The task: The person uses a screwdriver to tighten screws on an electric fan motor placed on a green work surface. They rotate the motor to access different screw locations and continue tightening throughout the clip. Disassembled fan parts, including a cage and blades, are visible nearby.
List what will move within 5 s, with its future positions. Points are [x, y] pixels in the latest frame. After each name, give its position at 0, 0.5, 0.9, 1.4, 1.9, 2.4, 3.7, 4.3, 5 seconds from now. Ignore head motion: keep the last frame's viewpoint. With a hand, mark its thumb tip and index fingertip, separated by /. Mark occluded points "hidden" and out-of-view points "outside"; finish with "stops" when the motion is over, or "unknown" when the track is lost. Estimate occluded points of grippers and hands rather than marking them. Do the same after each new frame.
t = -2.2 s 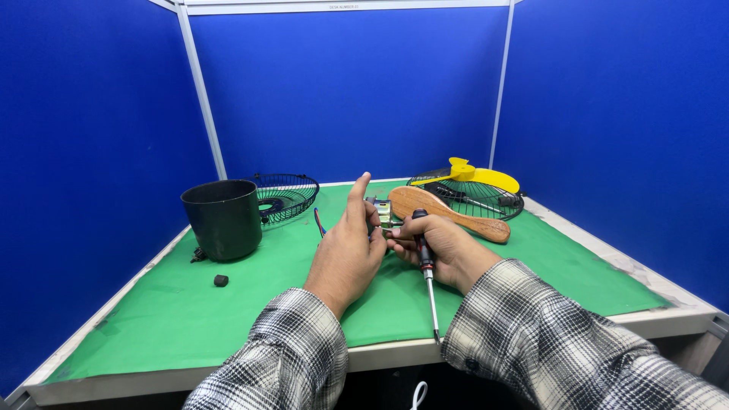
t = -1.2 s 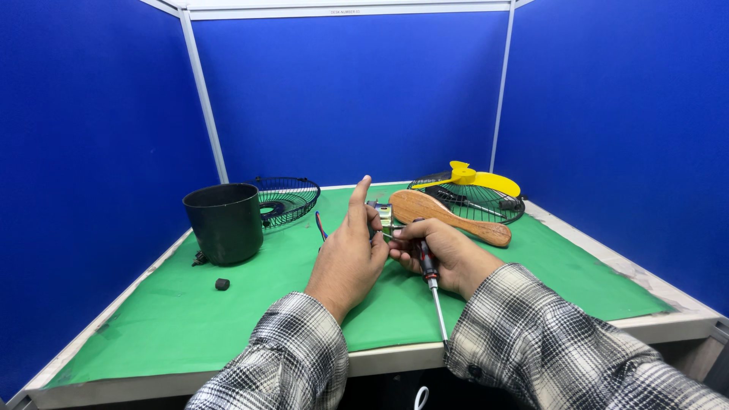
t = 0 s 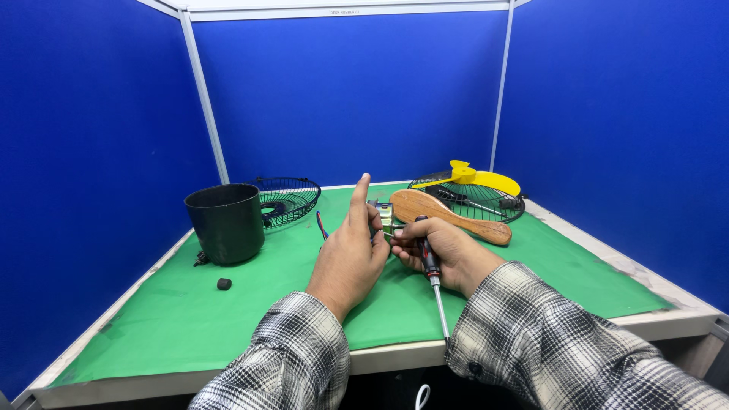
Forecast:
screwdriver with black and red handle: [434, 277] [434, 277] [436, 278] [432, 277] [435, 278] [432, 275] [430, 272] [427, 275] [412, 252]
left hand: [383, 238]/[360, 175] [383, 238]/[362, 175] [383, 238]/[363, 175] [382, 238]/[362, 174] [381, 237]/[362, 175] [381, 236]/[361, 176] [377, 231]/[360, 183] [371, 222]/[360, 199] [353, 215]/[346, 199]
right hand: [402, 231]/[401, 234] [403, 232]/[401, 234] [403, 229]/[398, 233] [403, 232]/[401, 234] [402, 232]/[399, 236] [403, 233]/[400, 232] [401, 231]/[408, 220] [397, 234]/[405, 220] [397, 210]/[408, 206]

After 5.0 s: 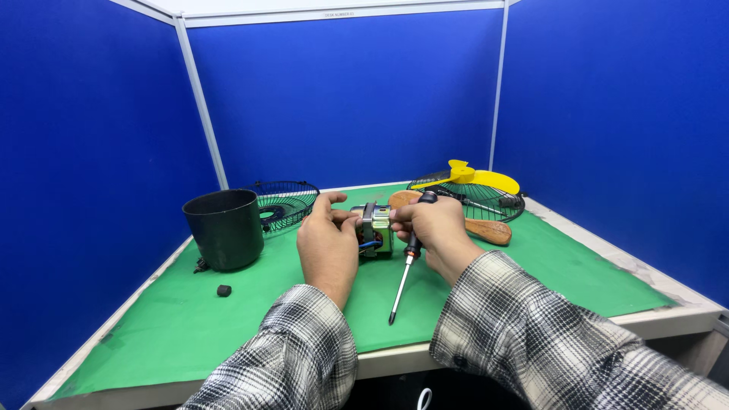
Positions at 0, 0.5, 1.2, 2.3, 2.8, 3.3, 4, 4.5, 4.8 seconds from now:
screwdriver with black and red handle: [411, 254] [411, 255] [405, 259] stops
left hand: [352, 218]/[344, 202] [355, 219]/[349, 203] [354, 218]/[348, 205] [357, 223]/[337, 188] [352, 221]/[324, 189] [357, 226]/[325, 192] [354, 223]/[312, 197] [363, 222]/[346, 207] [362, 222]/[359, 219]
right hand: [396, 212]/[407, 208] [396, 217]/[404, 216] [384, 219]/[404, 212] stops

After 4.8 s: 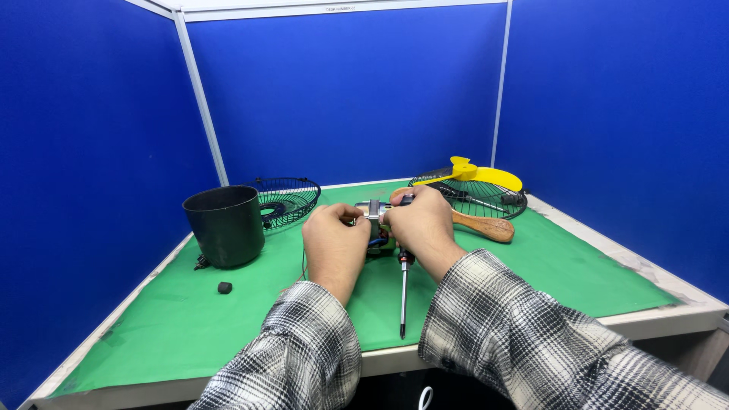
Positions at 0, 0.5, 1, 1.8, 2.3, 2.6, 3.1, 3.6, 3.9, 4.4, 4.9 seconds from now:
screwdriver with black and red handle: [404, 261] [405, 261] [403, 261] [403, 263] [409, 263] [415, 256] [439, 210] [446, 213] [446, 214] [441, 215] [439, 217]
right hand: [385, 217]/[397, 207] [388, 212]/[396, 203] [384, 213]/[391, 204] [384, 213]/[391, 206] [392, 207]/[390, 204] [432, 200]/[426, 202] [471, 201]/[479, 212] [475, 199]/[501, 201] [473, 199]/[497, 205] [473, 202]/[509, 203] [469, 206]/[505, 213]

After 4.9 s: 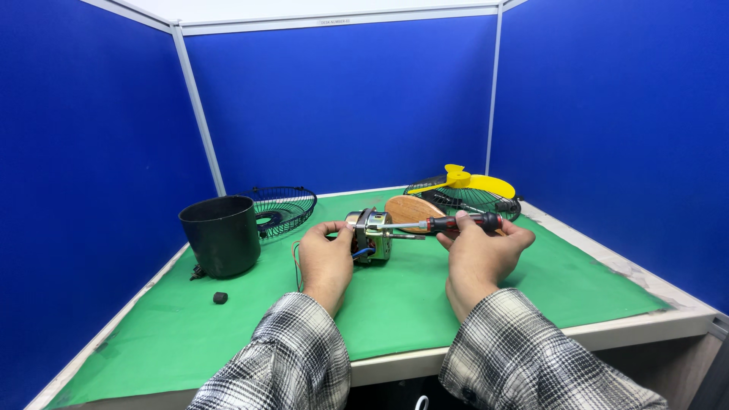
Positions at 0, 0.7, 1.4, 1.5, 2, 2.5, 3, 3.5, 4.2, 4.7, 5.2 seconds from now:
right hand: [463, 213]/[498, 220] [463, 224]/[497, 218] [459, 215]/[495, 227] [461, 213]/[497, 227] [462, 208]/[497, 219] [460, 207]/[499, 216] [458, 205]/[497, 212] [457, 208]/[494, 209] [466, 209]/[497, 212] [468, 211]/[495, 209] [462, 206]/[490, 199]

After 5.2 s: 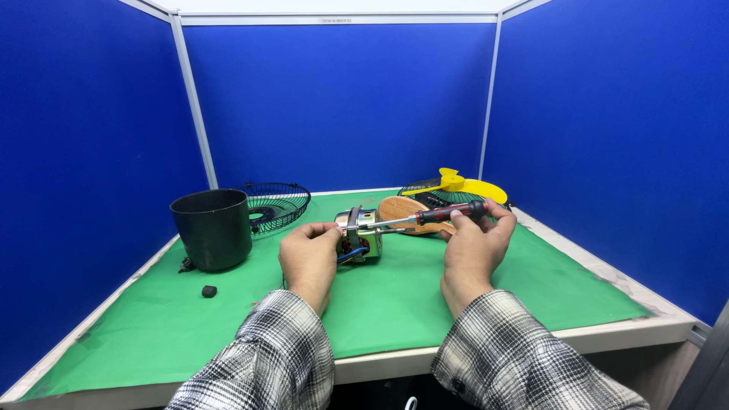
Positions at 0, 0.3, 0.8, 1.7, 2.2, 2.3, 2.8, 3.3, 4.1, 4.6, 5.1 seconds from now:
left hand: [337, 230]/[337, 229] [338, 231]/[338, 229] [340, 232]/[339, 233] [339, 229]/[324, 215] [344, 234]/[322, 217] [342, 234]/[324, 218] [340, 231]/[334, 224] stops

